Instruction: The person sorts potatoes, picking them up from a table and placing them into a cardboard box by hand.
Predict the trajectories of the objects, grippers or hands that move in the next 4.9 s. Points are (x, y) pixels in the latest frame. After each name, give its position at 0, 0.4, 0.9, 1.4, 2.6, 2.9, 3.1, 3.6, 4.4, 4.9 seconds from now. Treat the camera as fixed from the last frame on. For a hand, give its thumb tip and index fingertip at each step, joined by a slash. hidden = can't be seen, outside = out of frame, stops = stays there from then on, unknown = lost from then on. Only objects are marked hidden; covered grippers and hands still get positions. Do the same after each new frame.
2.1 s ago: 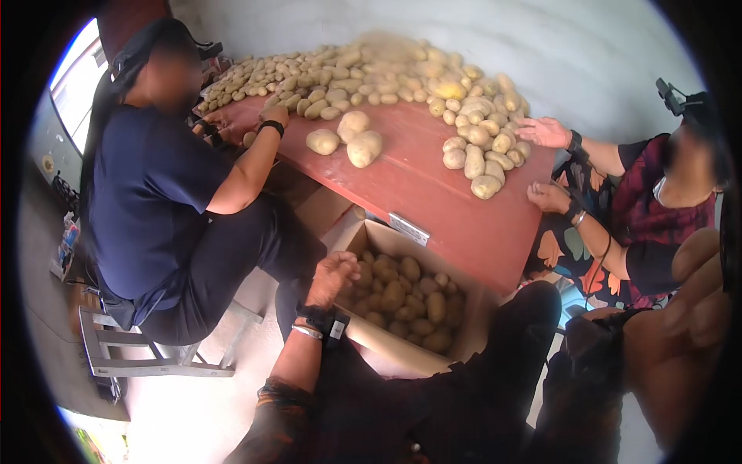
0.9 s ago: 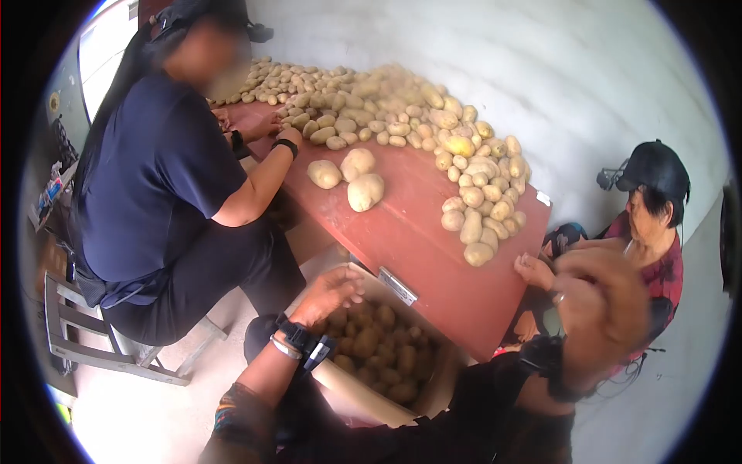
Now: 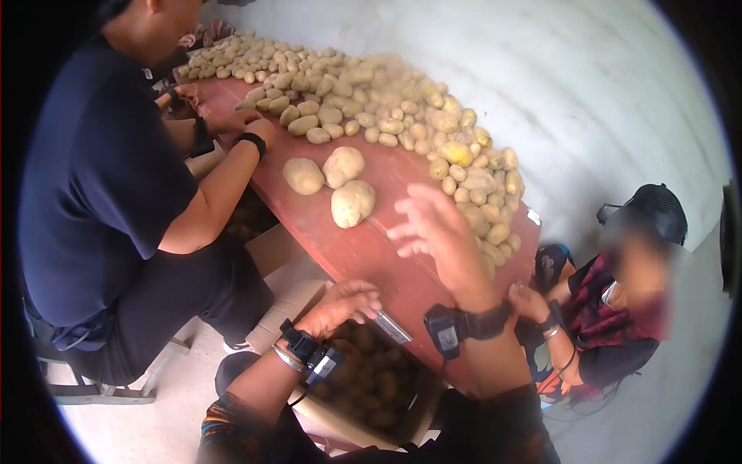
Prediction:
large pale yellow potato: hidden hidden hidden hidden hidden hidden (404, 141) (393, 166) (392, 254) (380, 281)
oval tan potato: hidden hidden hidden hidden (387, 125) (387, 125) (388, 127) (381, 156) (385, 223) (378, 247)
left hand: (373, 291)/(376, 292) (368, 284)/(373, 287) (366, 281)/(374, 281) (349, 255)/(355, 246) (347, 261)/(355, 252) (348, 261)/(356, 253) (349, 261)/(356, 255) (351, 259)/(357, 256) (366, 271)/(365, 258) (393, 292)/(372, 250)
right hand: (407, 212)/(405, 192) (421, 150)/(417, 157) (462, 143)/(464, 155) (411, 133)/(419, 143) (380, 128)/(392, 115) (380, 127)/(391, 114) (385, 133)/(392, 118) (376, 151)/(378, 151) (376, 229)/(384, 210) (372, 249)/(378, 230)

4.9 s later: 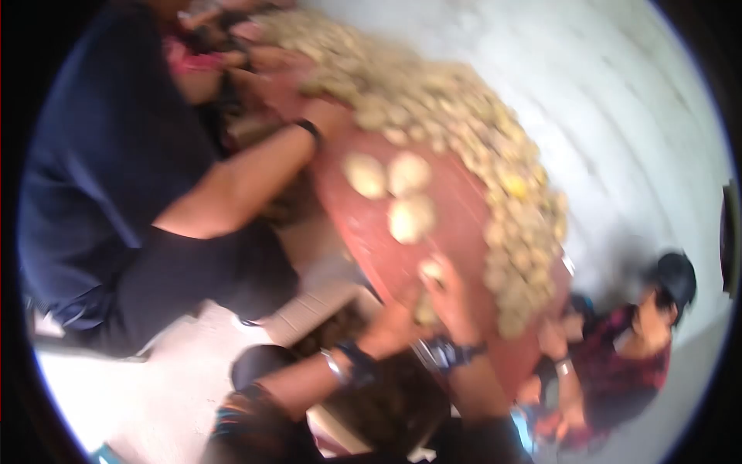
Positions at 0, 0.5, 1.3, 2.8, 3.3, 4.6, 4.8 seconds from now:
large pale yellow potato: (427, 309) (415, 297) (380, 271) (382, 262) (368, 253) (376, 306) (396, 330)
oval tan potato: (431, 271) (449, 269) (403, 297) (403, 291) (389, 279) (374, 336) (372, 348)
round tan potato: (494, 234) (494, 234) (494, 234) (493, 234) (464, 235) (388, 341) (388, 373)
left hand: (439, 324)/(428, 275) (416, 295)/(418, 278) (355, 249)/(396, 256) (361, 241)/(399, 248) (345, 234)/(381, 234) (369, 284)/(397, 288) (388, 343)/(400, 317)
right hand: (425, 272)/(435, 253) (445, 266)/(455, 248) (397, 307)/(415, 282) (486, 222)/(501, 213) (459, 230)/(460, 222) (393, 328)/(402, 304) (400, 356)/(392, 345)

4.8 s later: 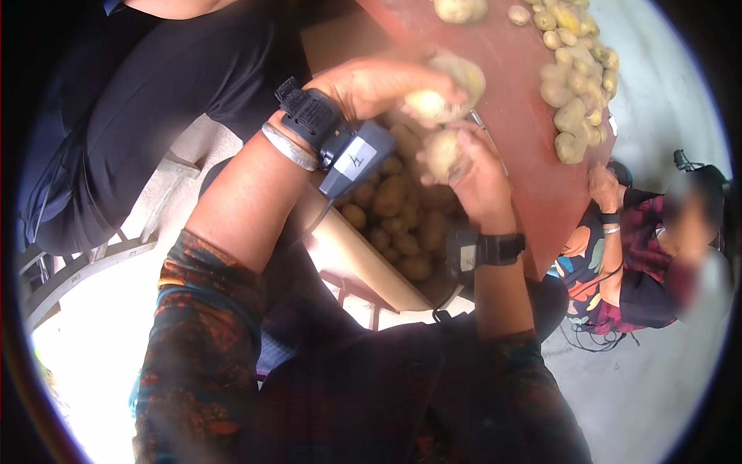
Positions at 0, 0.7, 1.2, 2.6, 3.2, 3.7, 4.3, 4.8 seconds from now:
large pale yellow potato: (460, 80) (454, 121) (430, 191) hidden hidden hidden hidden (423, 177)
oval tan potato: (427, 106) (424, 145) hidden hidden hidden hidden hidden hidden
small pinkish potato: (519, 15) (519, 15) (519, 15) (519, 15) (519, 15) (519, 15) outside hidden
medium pale potato: hidden hidden hidden hidden hidden (552, 32) (530, 35) (495, 43)
left hand: (456, 86)/(460, 72) (451, 152)/(466, 105) (445, 106)/(445, 87) (452, 111)/(448, 94) (454, 116)/(462, 115) (463, 111)/(457, 120) (463, 112)/(453, 116) (434, 41)/(431, 51)
right hand: (459, 130)/(446, 119) (470, 144)/(432, 127) (444, 189)/(432, 187) (498, 12)/(516, 11) (543, 13)/(556, 19) (548, 20)/(557, 24) outside (493, 55)/(483, 26)

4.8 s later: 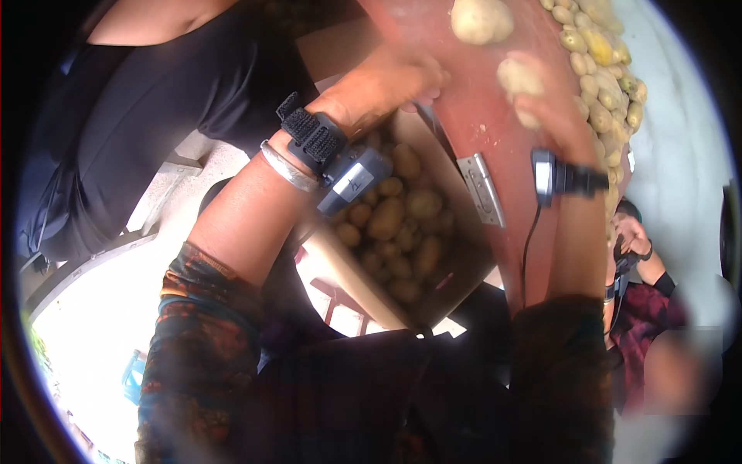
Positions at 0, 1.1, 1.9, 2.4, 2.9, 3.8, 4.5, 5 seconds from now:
left hand: (446, 75)/(443, 83) (387, 293)/(379, 285) (389, 289)/(381, 283) (392, 289)/(382, 284) (393, 290)/(382, 287) (394, 293)/(384, 292) (393, 297)/(388, 293) (415, 276)/(411, 263)
right hand: (517, 95)/(511, 55) (406, 338)/(406, 310) (406, 321)/(409, 295) (403, 315)/(404, 291) (400, 318)/(403, 293) (402, 322)/(403, 298) (403, 321)/(404, 301) (450, 292)/(454, 280)

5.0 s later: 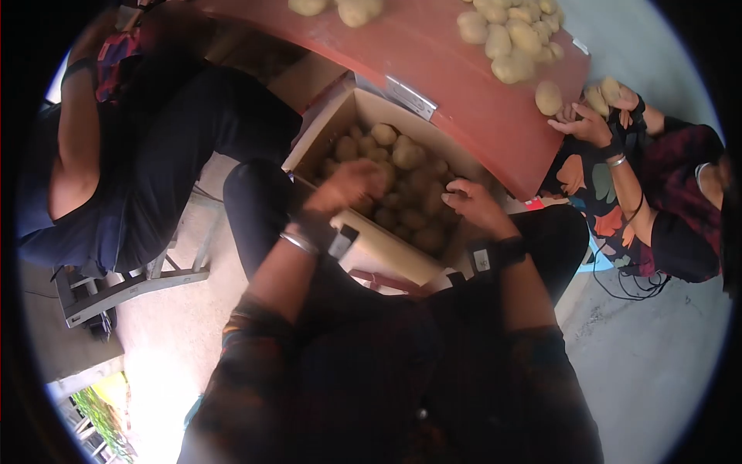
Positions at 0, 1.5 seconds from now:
left hand: (384, 174)/(385, 174) (394, 143)/(392, 140)
right hand: (442, 198)/(447, 192) (419, 211)/(422, 201)

